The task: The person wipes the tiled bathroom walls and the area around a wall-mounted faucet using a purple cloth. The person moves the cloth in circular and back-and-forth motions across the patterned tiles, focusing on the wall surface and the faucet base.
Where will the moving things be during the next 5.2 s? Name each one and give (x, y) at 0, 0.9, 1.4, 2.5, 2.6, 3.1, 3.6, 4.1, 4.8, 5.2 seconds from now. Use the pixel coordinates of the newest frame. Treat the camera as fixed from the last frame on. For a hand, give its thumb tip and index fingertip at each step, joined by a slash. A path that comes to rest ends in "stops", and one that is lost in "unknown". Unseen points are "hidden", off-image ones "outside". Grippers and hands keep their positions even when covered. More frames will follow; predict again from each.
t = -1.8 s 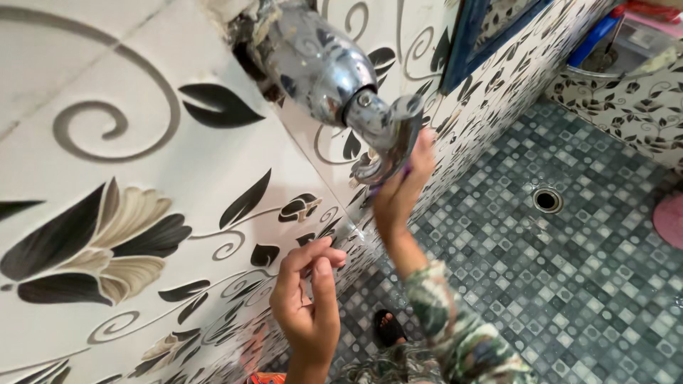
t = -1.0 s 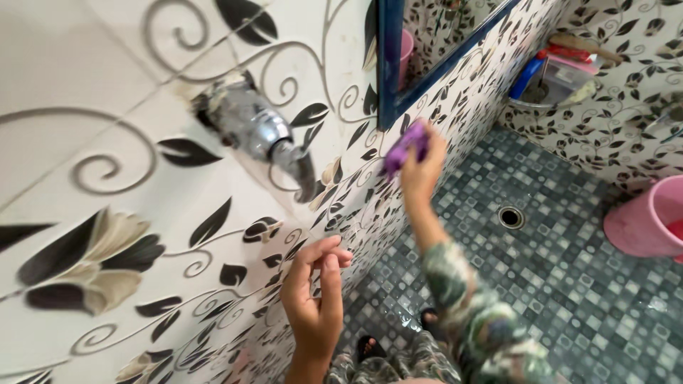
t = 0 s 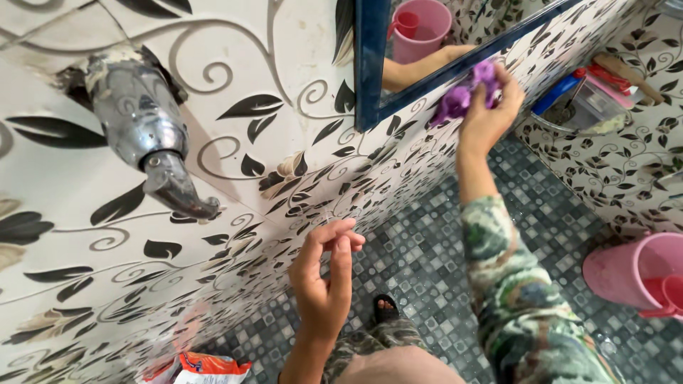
purple scrubbing cloth: (464, 95) (366, 183) (378, 180) (387, 166) (371, 182) (355, 192) (344, 197) (332, 207) (343, 205) (344, 206)
left hand: (343, 239)/(348, 224) (298, 279)/(299, 262) (375, 220)/(362, 200) (343, 253)/(339, 240) (332, 257)/(329, 245) (242, 316)/(235, 302) (259, 312)/(259, 296) (299, 270)/(304, 260) (304, 258)/(309, 250) (299, 256)/(308, 248)
right hand: (476, 84)/(490, 72) (373, 181)/(377, 170) (394, 167)/(392, 161) (401, 147)/(401, 149) (391, 154)/(390, 163) (376, 164)/(374, 169) (357, 172)/(358, 175) (342, 191)/(350, 181) (362, 178)/(362, 180) (359, 181)/(358, 183)

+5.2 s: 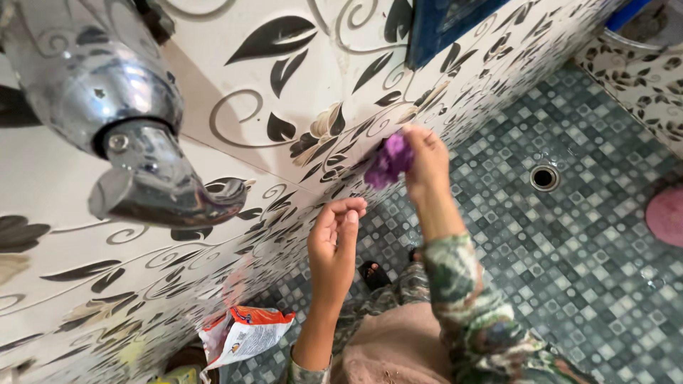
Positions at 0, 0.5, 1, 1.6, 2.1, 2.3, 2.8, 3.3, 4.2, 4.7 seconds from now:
purple scrubbing cloth: (390, 160) (383, 171) (344, 184) (315, 199) (284, 204) (182, 242) (165, 248) (36, 258) (78, 252) (156, 244)
left hand: (352, 215)/(360, 206) (347, 215)/(354, 207) (311, 227)/(318, 218) (248, 261)/(255, 253) (212, 278)/(222, 267) (184, 298)/(170, 279) (201, 273)/(169, 250) (91, 233)/outside (112, 240)/(16, 267) (168, 235)/(119, 227)
right hand: (406, 132)/(405, 133) (397, 136)/(396, 138) (362, 155)/(361, 155) (318, 173)/(321, 175) (277, 178)/(287, 176) (188, 246)/(184, 248) (208, 225)/(194, 216) (326, 210)/(322, 197) (332, 225)/(324, 214) (338, 232)/(328, 220)

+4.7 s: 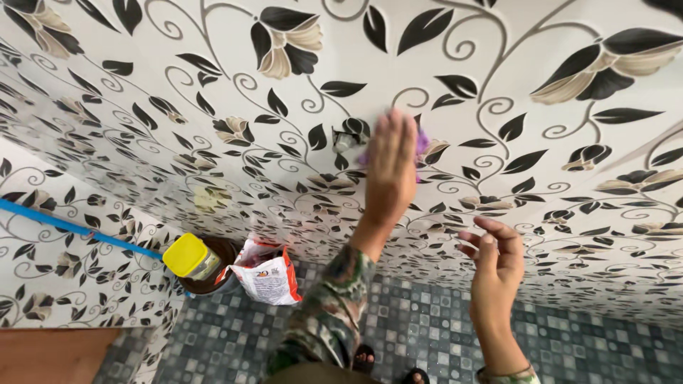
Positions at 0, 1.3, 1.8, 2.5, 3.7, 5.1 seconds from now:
purple scrubbing cloth: (400, 146) (364, 225) (348, 229) (302, 106) (331, 107) (467, 71)
left hand: (400, 149)/(408, 121) (358, 209)/(349, 182) (332, 204)/(333, 179) (313, 130)/(301, 121) (334, 114)/(327, 105) (340, 194)/(330, 153)
right hand: (489, 236)/(486, 225) (386, 188)/(381, 190) (358, 212)/(353, 212) (425, 92)/(426, 53) (423, 107)/(418, 75) (433, 97)/(504, 58)

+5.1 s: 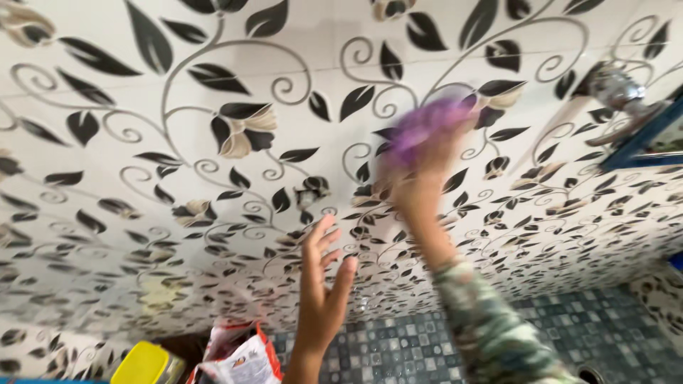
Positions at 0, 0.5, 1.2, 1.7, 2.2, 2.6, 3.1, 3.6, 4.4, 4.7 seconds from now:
purple scrubbing cloth: (427, 129) (454, 111) (390, 220) (441, 216) (414, 228) (435, 231) (421, 224) (432, 223) (411, 220) (464, 219)
left hand: (351, 260)/(328, 221) (314, 262)/(301, 234) (340, 297)/(333, 270) (361, 294)/(358, 272) (414, 243)/(394, 216) (434, 230)/(428, 216) (414, 216)/(404, 219) (425, 212)/(416, 217) (408, 210)/(399, 217) (456, 211)/(448, 212)
right hand: (402, 153)/(456, 116) (439, 136)/(441, 121) (386, 221)/(397, 219) (422, 208)/(423, 210) (430, 227)/(416, 217) (438, 226)/(430, 235) (430, 212)/(426, 225) (436, 215)/(432, 228) (417, 214)/(412, 222) (468, 210)/(462, 217)

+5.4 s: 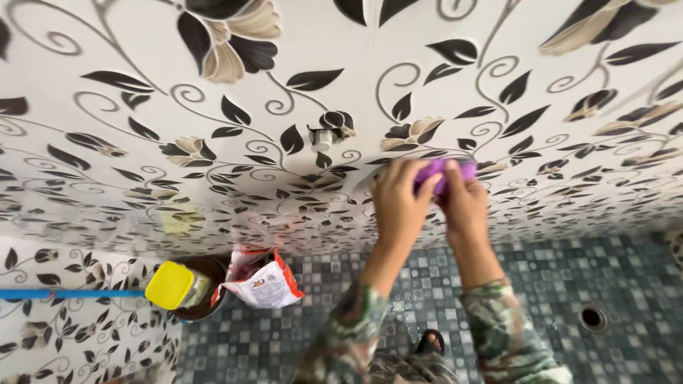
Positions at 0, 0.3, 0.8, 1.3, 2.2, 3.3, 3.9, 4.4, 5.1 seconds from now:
purple scrubbing cloth: (444, 174) (437, 167) (407, 166) (444, 151) (421, 162) (593, 176) (590, 186) (670, 188) outside
left hand: (433, 174)/(421, 165) (328, 201)/(314, 183) (300, 217)/(297, 206) (286, 228)/(286, 219) (324, 224)/(330, 210) (562, 102)/(577, 34) (509, 186)/(523, 168) (516, 185)/(528, 179) (554, 177)/(564, 159)
right hand: (446, 162)/(436, 171) (450, 156)/(440, 166) (421, 153)/(415, 161) (463, 137)/(491, 131) (430, 149)/(441, 155) (568, 183)/(613, 174) (573, 183)/(579, 176) (653, 183)/(657, 175) outside

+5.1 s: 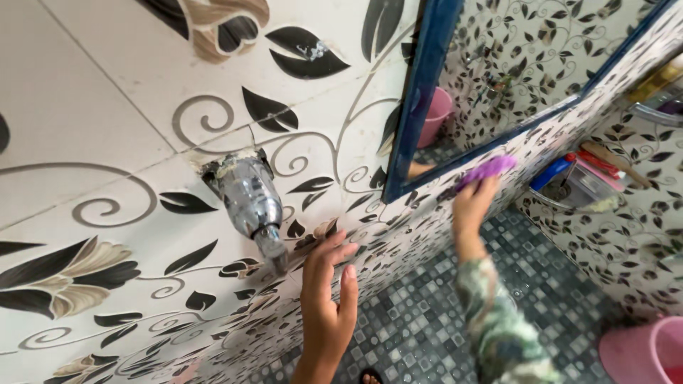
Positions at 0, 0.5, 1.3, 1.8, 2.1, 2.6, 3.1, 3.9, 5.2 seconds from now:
purple scrubbing cloth: (485, 173) (442, 196) (499, 153) (438, 200) (507, 166) (415, 222) (352, 249) (437, 195) (447, 189)
left hand: (349, 267)/(350, 247) (365, 268)/(370, 250) (367, 278)/(374, 264) (361, 284)/(367, 271) (336, 288)/(342, 273) (317, 300)/(323, 288) (347, 291)/(358, 284) (364, 271)/(377, 266) (498, 222)/(505, 215)
right hand: (474, 178)/(480, 163) (431, 209)/(447, 191) (485, 159)/(489, 142) (446, 205)/(433, 194) (492, 173)/(496, 158) (405, 229)/(408, 215) (350, 258)/(372, 237) (428, 208)/(437, 192) (430, 218)/(454, 193)

